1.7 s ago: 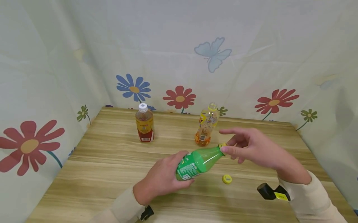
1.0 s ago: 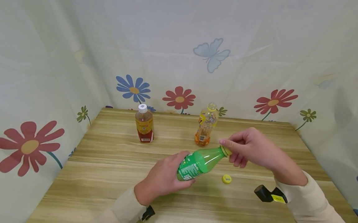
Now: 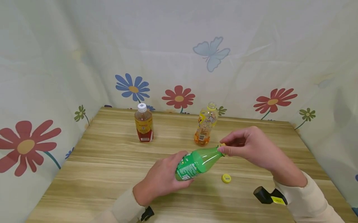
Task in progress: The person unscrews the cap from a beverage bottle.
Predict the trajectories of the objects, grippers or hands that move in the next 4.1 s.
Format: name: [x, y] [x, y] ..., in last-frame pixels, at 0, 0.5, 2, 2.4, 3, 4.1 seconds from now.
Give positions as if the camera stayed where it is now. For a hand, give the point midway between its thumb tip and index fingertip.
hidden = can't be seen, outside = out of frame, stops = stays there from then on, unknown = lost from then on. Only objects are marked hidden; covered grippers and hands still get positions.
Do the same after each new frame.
right hand: [221, 147] [223, 139] [223, 146] [224, 148] [221, 140] [223, 147]

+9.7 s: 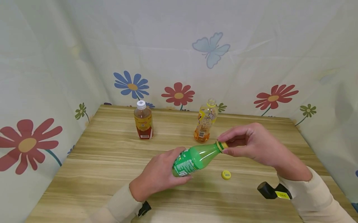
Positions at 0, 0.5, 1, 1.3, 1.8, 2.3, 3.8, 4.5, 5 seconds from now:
orange-yellow bottle cap: [224, 146] [224, 145] [225, 142] [222, 153] [214, 163] [210, 171] stops
right hand: [222, 147] [221, 146] [224, 143] [219, 153] [214, 164] [211, 171] stops

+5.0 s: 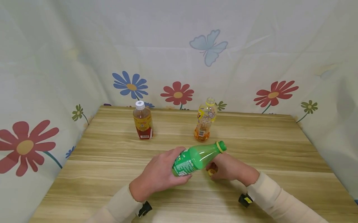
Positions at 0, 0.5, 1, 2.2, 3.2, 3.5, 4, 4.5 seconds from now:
green soda bottle: [195, 159] [195, 155] [198, 153] [229, 131] [246, 120] stops
left hand: [192, 161] [192, 159] [195, 157] [228, 136] [245, 122] stops
right hand: [210, 170] [210, 170] [204, 152] [232, 125] [249, 111] stops

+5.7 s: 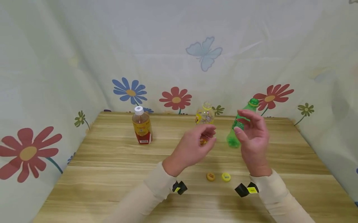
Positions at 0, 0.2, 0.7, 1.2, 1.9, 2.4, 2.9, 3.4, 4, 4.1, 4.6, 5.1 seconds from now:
tea bottle with yellow-red label and white cap: [142, 126] [142, 126] [142, 126] [142, 126] [142, 126] [143, 125] [150, 123] [159, 125] [170, 132] [173, 132] [184, 140] [194, 147]
left hand: [218, 134] [204, 132] [163, 119] [133, 113] [144, 125] [148, 125] [155, 125] [162, 130] [174, 137] [177, 138] [186, 144] [195, 150]
right hand: [240, 120] [220, 122] [187, 125] [168, 120] [156, 118] [155, 118] [156, 116] [161, 119] [172, 126] [174, 127] [185, 133] [197, 140]

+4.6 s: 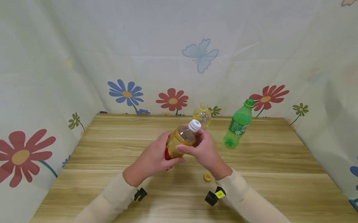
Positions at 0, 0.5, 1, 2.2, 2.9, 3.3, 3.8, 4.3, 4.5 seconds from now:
tea bottle with yellow-red label and white cap: [181, 141] [191, 148] [195, 155] [199, 161] [199, 162] [198, 160] [195, 159] stops
left hand: [183, 145] [192, 151] [194, 157] [198, 164] [200, 163] [200, 163] [197, 162] stops
right hand: [182, 135] [193, 141] [196, 148] [198, 153] [198, 155] [201, 152] [212, 143] [216, 142] [216, 144]

